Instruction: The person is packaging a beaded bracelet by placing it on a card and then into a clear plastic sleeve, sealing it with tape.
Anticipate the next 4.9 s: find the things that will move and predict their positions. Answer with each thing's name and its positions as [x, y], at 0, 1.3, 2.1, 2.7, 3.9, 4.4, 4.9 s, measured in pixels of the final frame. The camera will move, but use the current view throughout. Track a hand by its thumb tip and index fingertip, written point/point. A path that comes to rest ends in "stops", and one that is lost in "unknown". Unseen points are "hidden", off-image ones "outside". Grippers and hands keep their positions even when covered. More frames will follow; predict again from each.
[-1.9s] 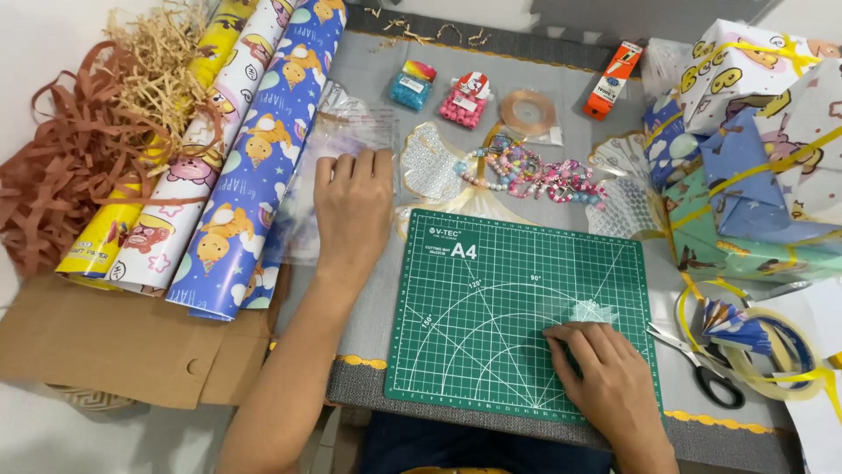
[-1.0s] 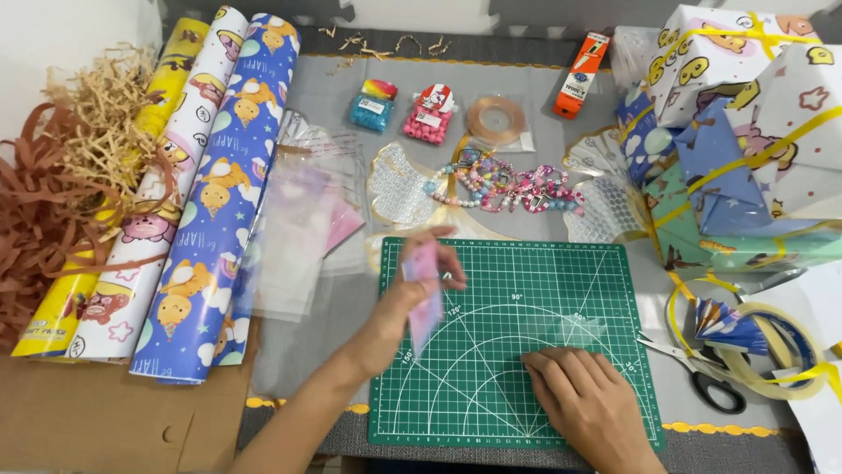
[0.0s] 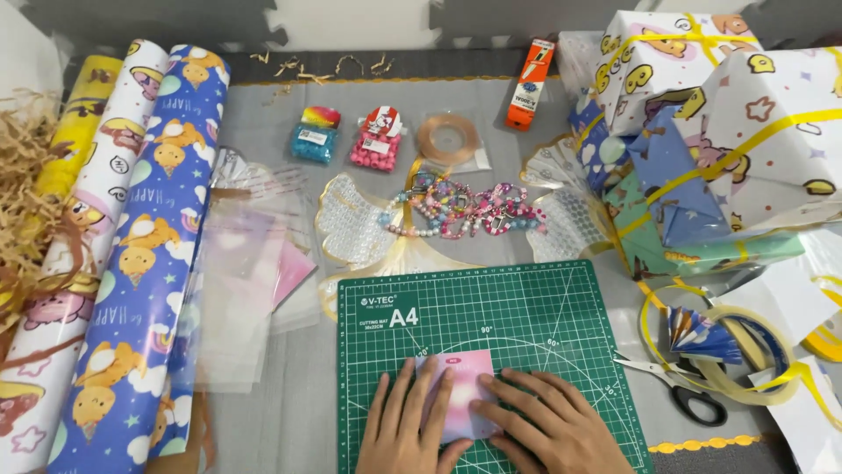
pink gradient backing card: [457, 392] [473, 394] [473, 396] [466, 422] [469, 414] stops
pearl bracelet with blue stars: [407, 221] [411, 218] [425, 242] [483, 438] [480, 415] [475, 425] [478, 428]
left hand: [479, 437]/[451, 373] [475, 435]/[462, 386] [477, 441]/[452, 379] outside/[424, 391] [474, 462]/[482, 443] [459, 438]/[466, 423] [455, 425]/[466, 405]
right hand: [490, 438]/[475, 398] [431, 175]/[426, 175] [434, 206]/[433, 198] [479, 382]/[474, 372] [508, 366]/[496, 352] [510, 365]/[497, 352] [494, 421]/[495, 395]

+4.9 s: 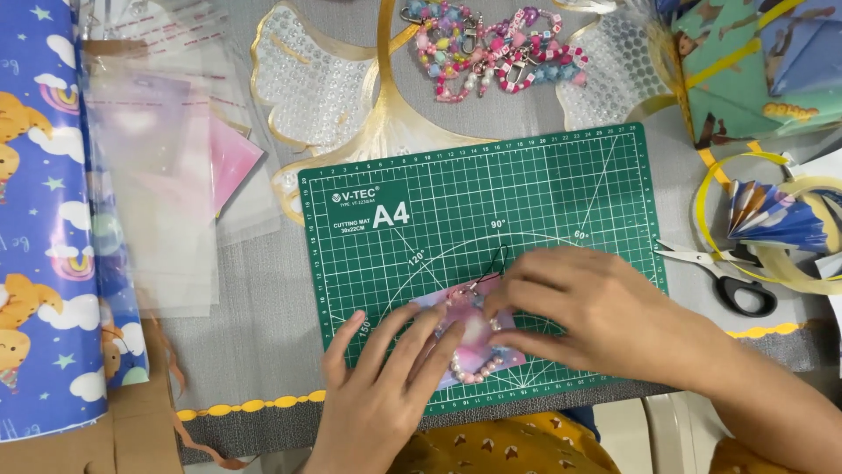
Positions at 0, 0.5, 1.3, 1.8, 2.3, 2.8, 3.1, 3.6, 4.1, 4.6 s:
left hand: [446, 342]/[458, 322] [440, 357]/[446, 355] [459, 331]/[429, 284] [454, 327]/[433, 291] [455, 327]/[440, 306] [466, 302]/[464, 297] [464, 306]/[453, 299] [465, 302]/[451, 286] [461, 305]/[453, 298] [460, 305]/[453, 295]
right hand: [493, 343]/[494, 313] [496, 331]/[493, 315] [475, 297]/[472, 281] [459, 308]/[453, 293] [488, 283]/[477, 274] [495, 320]/[478, 313] [507, 283]/[498, 279] [501, 276]/[494, 262] [476, 298]/[471, 283] [486, 314]/[467, 293]

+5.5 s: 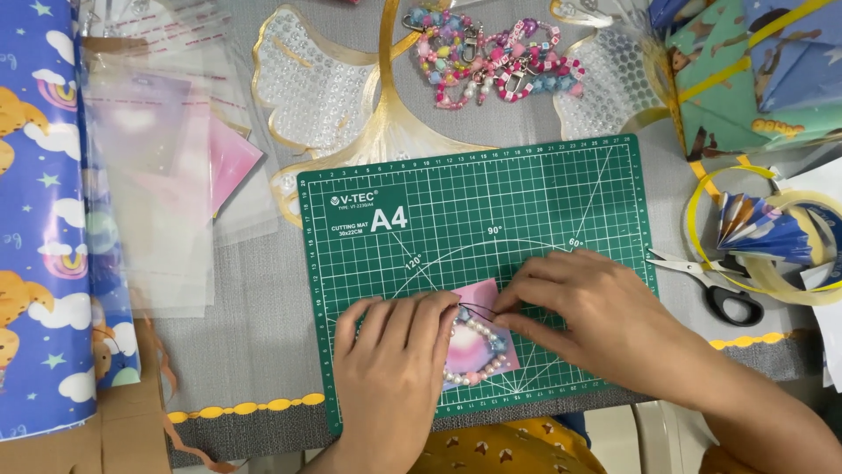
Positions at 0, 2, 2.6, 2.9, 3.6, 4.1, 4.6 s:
pink gradient backing card: [470, 334] [427, 321] [440, 324] [449, 343] stops
roll of clear tape: [797, 246] outside outside [551, 351] [515, 411] [516, 428] [512, 429]
looped yellow ribbon: [738, 224] outside outside outside stops
left hand: [456, 307]/[449, 300] [409, 366]/[411, 349] [425, 363]/[424, 333] [488, 390]/[463, 316] [504, 435]/[495, 412] [525, 455]/[528, 453] [531, 446]/[514, 435]
right hand: [498, 324]/[502, 311] outside outside [654, 344]/[613, 363] [579, 403]/[581, 390] [570, 418]/[572, 401] [566, 421]/[563, 402]

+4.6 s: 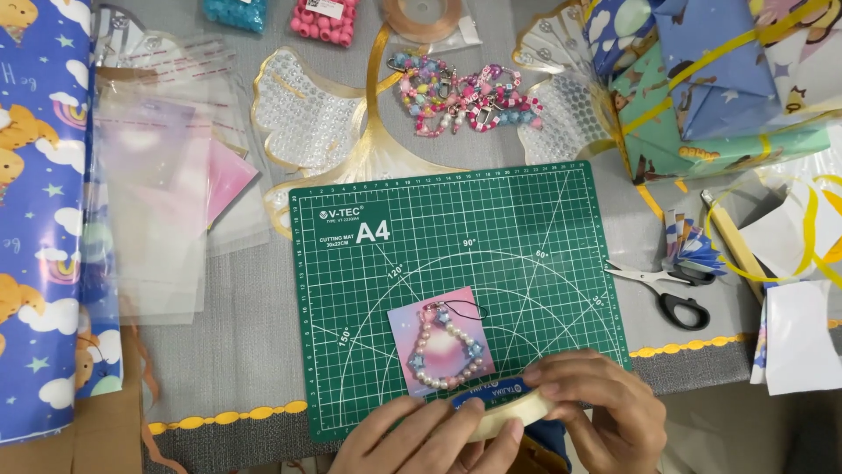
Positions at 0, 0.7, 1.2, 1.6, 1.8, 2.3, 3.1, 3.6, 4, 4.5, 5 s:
roll of clear tape: [497, 408] [474, 350] [434, 351] [437, 356] [439, 365] [476, 410] [478, 459] [477, 459] outside hidden hidden
left hand: [515, 426]/[499, 414] [486, 433]/[494, 385] [494, 420]/[473, 387] [499, 413]/[477, 391] [506, 419]/[475, 396] outside/[520, 434] outside/[477, 405] outside/[471, 413] outside/[510, 440] outside/[508, 450] [470, 435]/[439, 470]
right hand: [545, 403]/[543, 387] [476, 439]/[496, 411] [485, 412]/[501, 385] [513, 391]/[509, 387] [541, 381]/[514, 389] [549, 453]/[548, 452] [571, 427]/[556, 425] [484, 440]/[480, 430] [503, 424]/[506, 427] [523, 397]/[528, 354] [672, 322]/[667, 269]

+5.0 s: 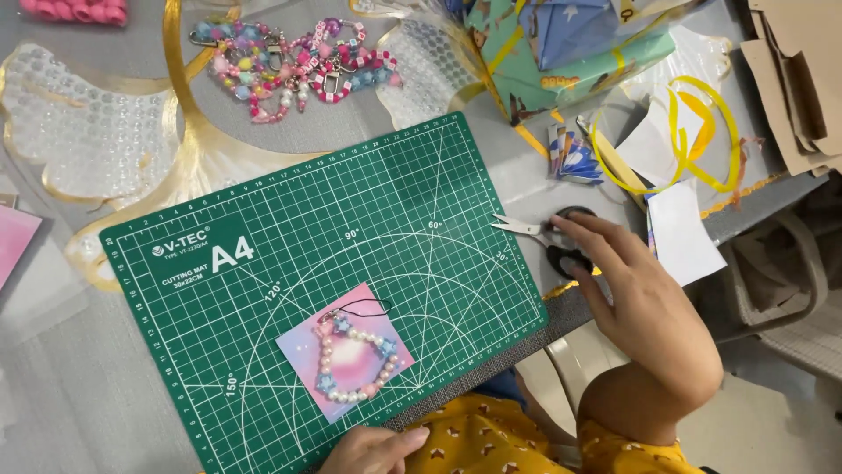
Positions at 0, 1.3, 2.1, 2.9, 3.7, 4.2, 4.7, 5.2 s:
roll of clear tape: hidden outside outside hidden [475, 368] [609, 178] stops
black-handled scissors: [549, 236] outside outside [567, 202] [568, 190] stops
left hand: [419, 428]/outside outside/[451, 441] outside/[454, 440] unknown
right hand: [573, 267]/[558, 216] outside outside [578, 237]/[599, 206] [534, 425]/[504, 380] [586, 227]/[592, 193] [397, 433]/[386, 409] [478, 405]/[481, 384]

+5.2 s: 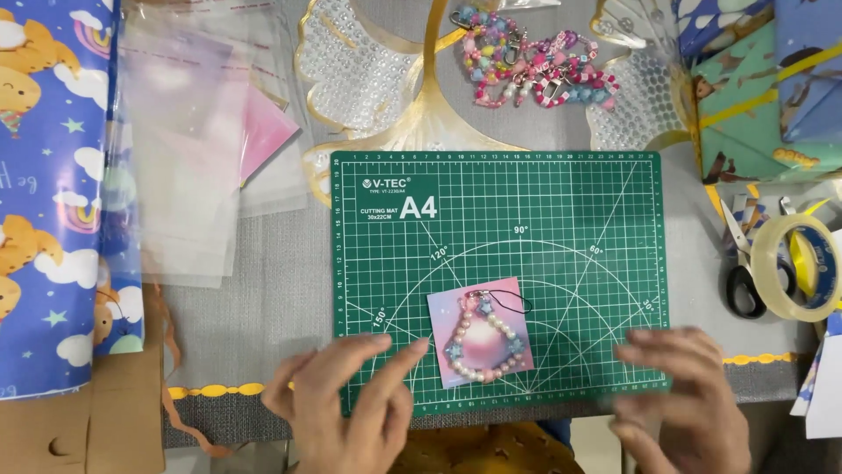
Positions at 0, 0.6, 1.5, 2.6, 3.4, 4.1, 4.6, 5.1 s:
pink gradient backing card: [480, 332] [493, 328] [497, 327] [489, 326] stops
pearl bracelet with blue stars: [484, 340] [497, 338] [502, 339] [496, 338] stops
left hand: [394, 361]/[420, 344] [457, 326]/[485, 281] [508, 346]/[501, 305] [508, 337]/[505, 314] [506, 334]/[501, 326] [505, 333]/[500, 329] [504, 336]/[500, 325] [504, 335]/[501, 321]
right hand: [598, 430]/[613, 411] [518, 316]/[543, 264] [523, 325]/[539, 289] [532, 321]/[549, 295] [530, 310]/[525, 303] [527, 307]/[524, 298] [512, 299]/[524, 291] [513, 297]/[559, 243]

